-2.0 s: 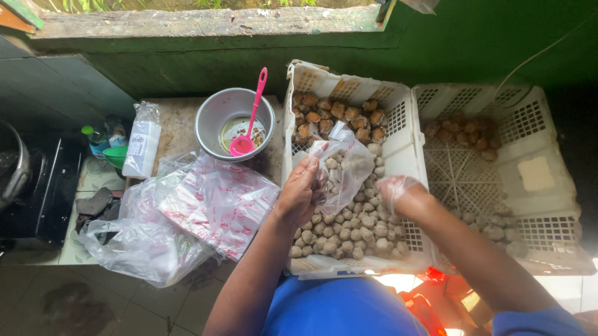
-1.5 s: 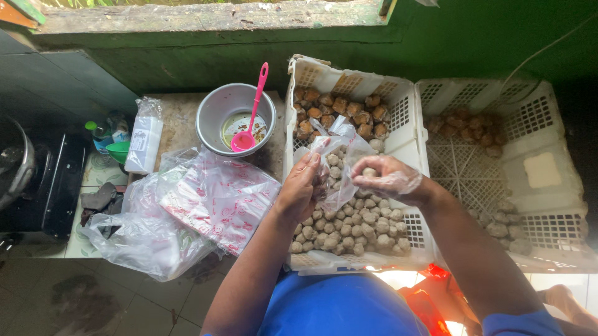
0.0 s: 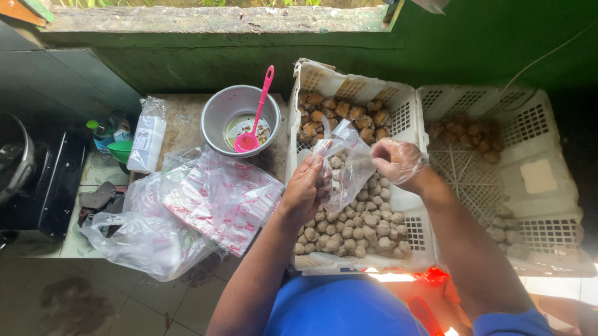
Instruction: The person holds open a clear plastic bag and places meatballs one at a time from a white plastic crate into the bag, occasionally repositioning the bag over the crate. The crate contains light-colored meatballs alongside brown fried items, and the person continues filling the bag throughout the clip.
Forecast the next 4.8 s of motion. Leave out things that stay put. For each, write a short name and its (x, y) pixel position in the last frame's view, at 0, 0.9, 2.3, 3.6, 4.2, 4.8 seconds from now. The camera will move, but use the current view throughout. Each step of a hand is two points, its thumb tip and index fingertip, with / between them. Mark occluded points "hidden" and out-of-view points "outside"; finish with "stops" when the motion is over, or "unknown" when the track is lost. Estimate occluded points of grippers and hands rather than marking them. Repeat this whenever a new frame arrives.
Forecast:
right hand: (370, 167)/(368, 161) (370, 209)/(368, 208) (359, 173)/(353, 156) (343, 174)/(336, 159) (376, 192)/(380, 196) (374, 157)/(371, 148)

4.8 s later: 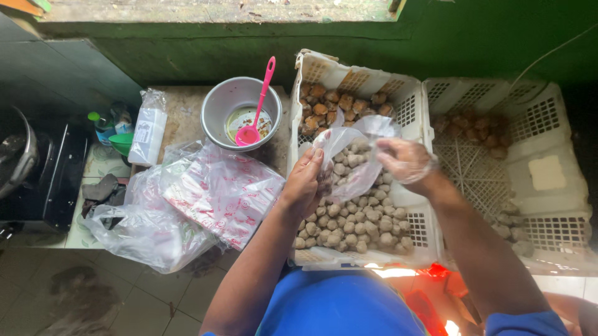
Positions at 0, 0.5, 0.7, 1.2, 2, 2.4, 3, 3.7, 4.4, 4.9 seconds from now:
clear plastic bag: (353, 159) (356, 138) (346, 162) (339, 155) (334, 157) (343, 157) (339, 160) (345, 159) stops
left hand: (322, 154)/(331, 136) (331, 113)/(344, 102) (309, 152)/(320, 134) (315, 151)/(311, 120) (321, 160)/(319, 131) (323, 159)/(320, 129) (324, 166)/(321, 130) stops
right hand: (377, 151)/(375, 141) (378, 198)/(374, 190) (379, 207)/(378, 206) (369, 172)/(370, 171) (343, 167)/(344, 155) (346, 186)/(342, 188) (366, 177)/(365, 177) (392, 217)/(388, 212) (384, 185)/(380, 182) (382, 199)/(386, 209)

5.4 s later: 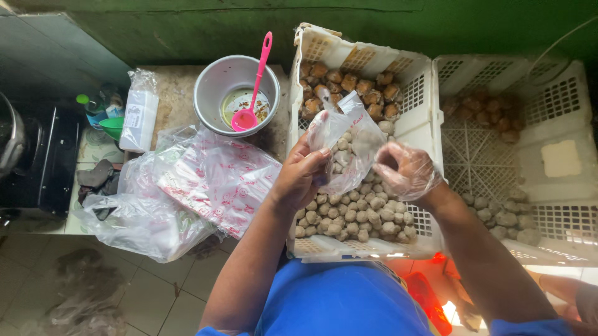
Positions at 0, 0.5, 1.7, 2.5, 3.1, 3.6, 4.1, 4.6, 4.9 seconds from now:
right hand: (372, 165)/(374, 166) (381, 184)/(379, 177) (366, 156)/(365, 145) (359, 201)/(357, 196) (390, 178)/(388, 178) (395, 184)/(388, 178) (413, 157)/(391, 162) (396, 182)/(394, 187) (384, 209)/(382, 208)

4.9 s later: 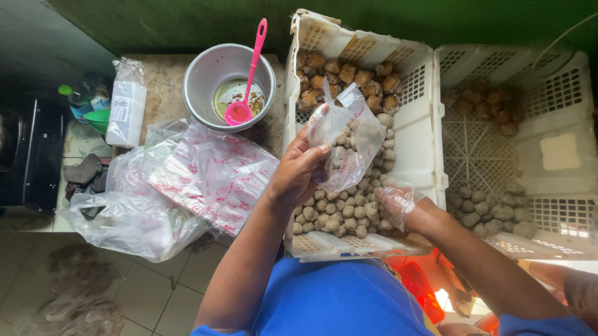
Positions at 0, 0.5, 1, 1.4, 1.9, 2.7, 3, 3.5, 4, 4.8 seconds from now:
right hand: (381, 202)/(380, 201) (383, 223)/(377, 202) (368, 204)/(363, 200) (362, 186)/(365, 184) (361, 194)/(357, 185) (364, 158)/(364, 150) (352, 221)/(351, 211) (347, 162)/(348, 155) (352, 208)/(350, 201) (346, 208)/(330, 194)

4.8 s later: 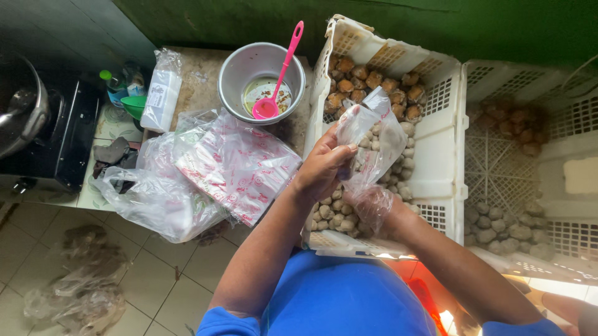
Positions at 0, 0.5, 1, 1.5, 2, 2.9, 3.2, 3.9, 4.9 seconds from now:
right hand: (363, 213)/(348, 197) (374, 236)/(370, 227) (384, 180)/(386, 171) (386, 211)/(380, 203) (382, 195)/(381, 192) (370, 212)/(370, 207) (372, 160)/(373, 146) (378, 215)/(373, 209) (373, 220)/(368, 214)

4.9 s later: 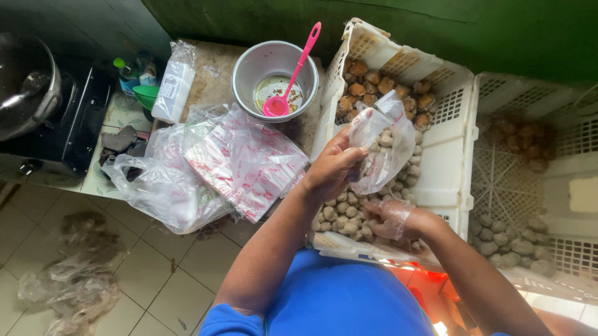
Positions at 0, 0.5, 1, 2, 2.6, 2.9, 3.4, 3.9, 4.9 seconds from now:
right hand: (376, 225)/(371, 219) (370, 193)/(368, 188) (344, 216)/(345, 207) (349, 185)/(344, 176) (384, 180)/(378, 157) (357, 210)/(351, 204) (332, 186)/(331, 169) (389, 234)/(382, 226) (359, 230)/(355, 219)

